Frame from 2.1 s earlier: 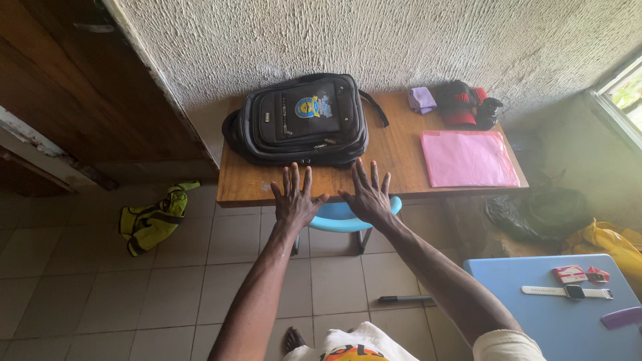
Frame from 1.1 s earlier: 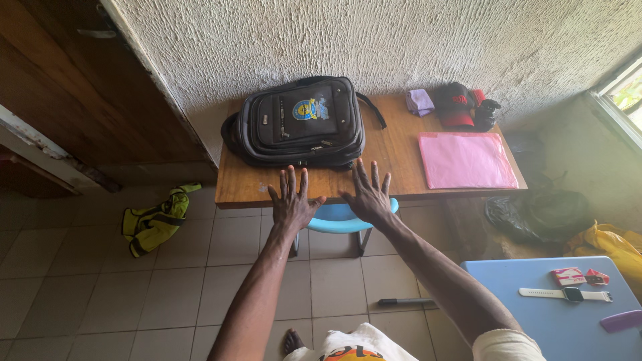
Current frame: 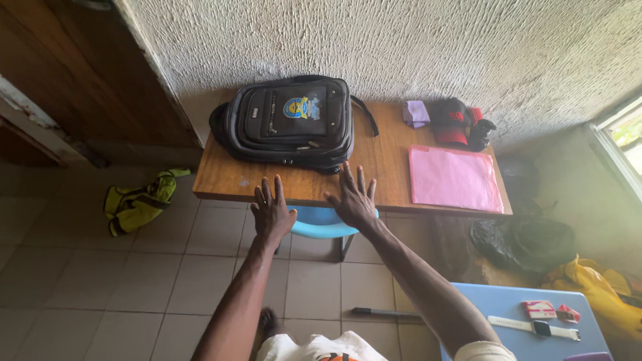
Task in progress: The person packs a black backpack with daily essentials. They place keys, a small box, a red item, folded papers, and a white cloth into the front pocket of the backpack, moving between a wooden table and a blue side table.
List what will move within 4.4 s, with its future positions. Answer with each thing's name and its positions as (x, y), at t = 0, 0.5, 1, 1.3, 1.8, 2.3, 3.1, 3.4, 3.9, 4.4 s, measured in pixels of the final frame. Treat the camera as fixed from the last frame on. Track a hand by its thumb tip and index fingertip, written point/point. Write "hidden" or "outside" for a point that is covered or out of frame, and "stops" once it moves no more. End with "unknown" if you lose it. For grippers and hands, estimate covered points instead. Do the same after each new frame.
black backpack: (286, 121) (286, 121) (293, 131) (294, 121) (295, 104) (343, 67) (352, 82) (361, 82) (365, 69) (332, 74)
left hand: (295, 212)/(276, 176) (275, 175)/(252, 151) (252, 154)/(237, 165) (254, 151)/(247, 155) (268, 119)/(254, 106) (297, 50)/(296, 47) (307, 61)/(307, 47) (318, 61)/(315, 53) (326, 17)/(321, 19) (306, 37)/(296, 47)
right hand: (326, 195)/(342, 169) (308, 158)/(324, 138) (304, 133)/(316, 121) (309, 134)/(320, 119) (329, 128)/(341, 122) (339, 125)/(359, 118) (311, 109)/(319, 119) (321, 107)/(327, 114) (350, 88)/(349, 87) (355, 94)/(354, 94)

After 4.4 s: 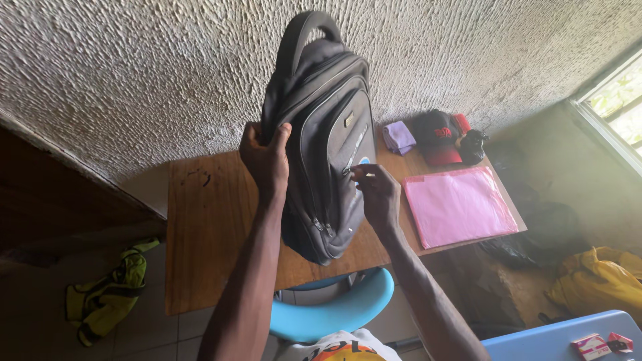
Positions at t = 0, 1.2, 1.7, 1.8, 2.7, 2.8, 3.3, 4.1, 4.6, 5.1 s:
black backpack: (321, 145) (324, 155) (311, 136) (309, 140) (318, 156) (314, 156) (317, 151) (312, 147) (316, 153) (323, 163)
left hand: (285, 122)/(274, 136) (305, 97)/(288, 77) (308, 45)/(290, 15) (301, 46)/(283, 13) (309, 73)/(303, 50) (313, 79)/(302, 53) (300, 53)/(292, 35) (245, 94)/(230, 93) (252, 96)/(246, 105) (253, 123)/(249, 110)
right hand: (359, 173)/(357, 170) (340, 184)/(351, 146) (363, 212)/(355, 193) (363, 209)/(362, 181) (338, 154)/(344, 131) (355, 162)/(369, 142) (356, 187)/(362, 176) (378, 77)/(366, 87) (388, 109)/(367, 121) (387, 85)/(374, 88)

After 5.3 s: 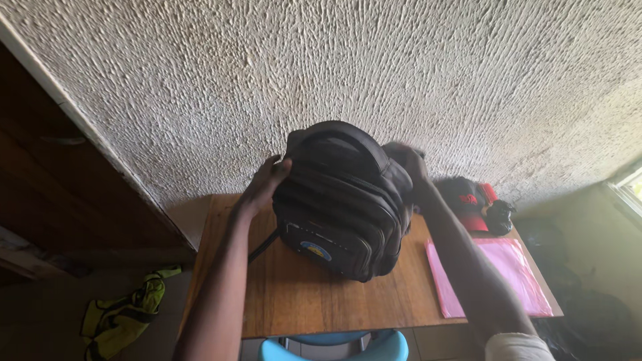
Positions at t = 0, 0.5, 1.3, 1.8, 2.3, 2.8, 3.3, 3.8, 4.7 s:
black backpack: (341, 203) (344, 195) (340, 166) (335, 154) (331, 148) stops
left hand: (288, 166)/(281, 157) (293, 169)/(275, 172) (291, 163)/(287, 162) (306, 183)/(297, 177) (305, 174)/(292, 162) (302, 176)/(292, 165) (323, 178)/(333, 165) (321, 176)/(334, 164) (328, 170)/(336, 161)
right hand: (405, 145)/(390, 151) (368, 252)/(409, 230) (371, 196)/(392, 186) (314, 182)/(320, 184) (327, 178)/(329, 178) (376, 176)/(379, 176) (337, 199)/(337, 171) (345, 206)/(339, 170) (339, 199)/(340, 178)

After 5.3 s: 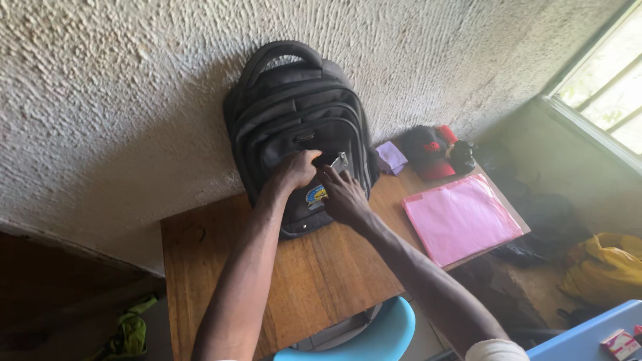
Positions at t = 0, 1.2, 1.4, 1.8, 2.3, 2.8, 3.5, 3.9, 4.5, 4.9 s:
left hand: (308, 165)/(317, 152) (450, 252)/(455, 223) (516, 303)/(528, 264) outside outside outside outside outside outside outside
right hand: (323, 201)/(317, 169) (446, 279)/(483, 242) (513, 323)/(568, 299) outside outside outside outside outside outside outside

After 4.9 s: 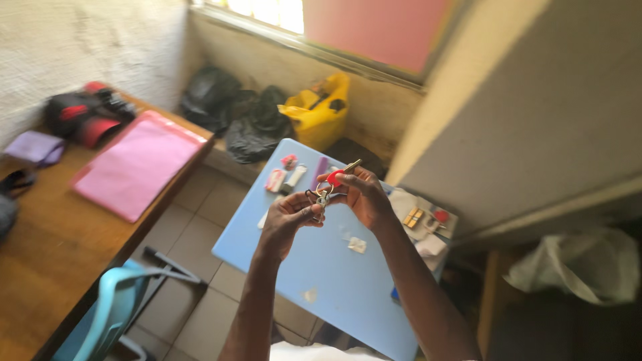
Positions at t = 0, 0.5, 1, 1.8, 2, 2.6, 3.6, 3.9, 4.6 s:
black backpack: (6, 213) (6, 213) (6, 213) (6, 213) (6, 213) (6, 213) outside outside outside
bunch of keys with red key head: (329, 188) (222, 251) (44, 313) outside outside outside hidden hidden hidden
left hand: (317, 206)/(322, 199) (226, 248)/(236, 246) (43, 293)/(66, 286) outside outside outside outside outside outside
right hand: (344, 176)/(339, 177) (229, 217)/(237, 228) (89, 280)/(85, 265) outside outside outside outside outside outside

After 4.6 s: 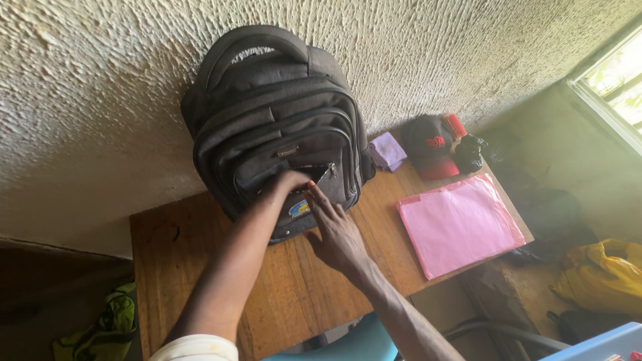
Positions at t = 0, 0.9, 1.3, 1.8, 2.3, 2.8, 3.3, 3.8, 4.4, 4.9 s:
black backpack: (281, 138) (278, 153) stops
small gold box: outside outside outside outside outside outside outside outside outside (563, 344)
left hand: (315, 186)/(316, 192) (339, 207)/(338, 181) (526, 315)/(547, 275) outside outside outside outside outside (598, 344)/(597, 342) (539, 312)/(543, 312)
right hand: (307, 236)/(309, 190) (345, 213)/(354, 169) (509, 323)/(572, 299) outside outside outside outside outside (609, 359)/(579, 345) (567, 333)/(531, 319)

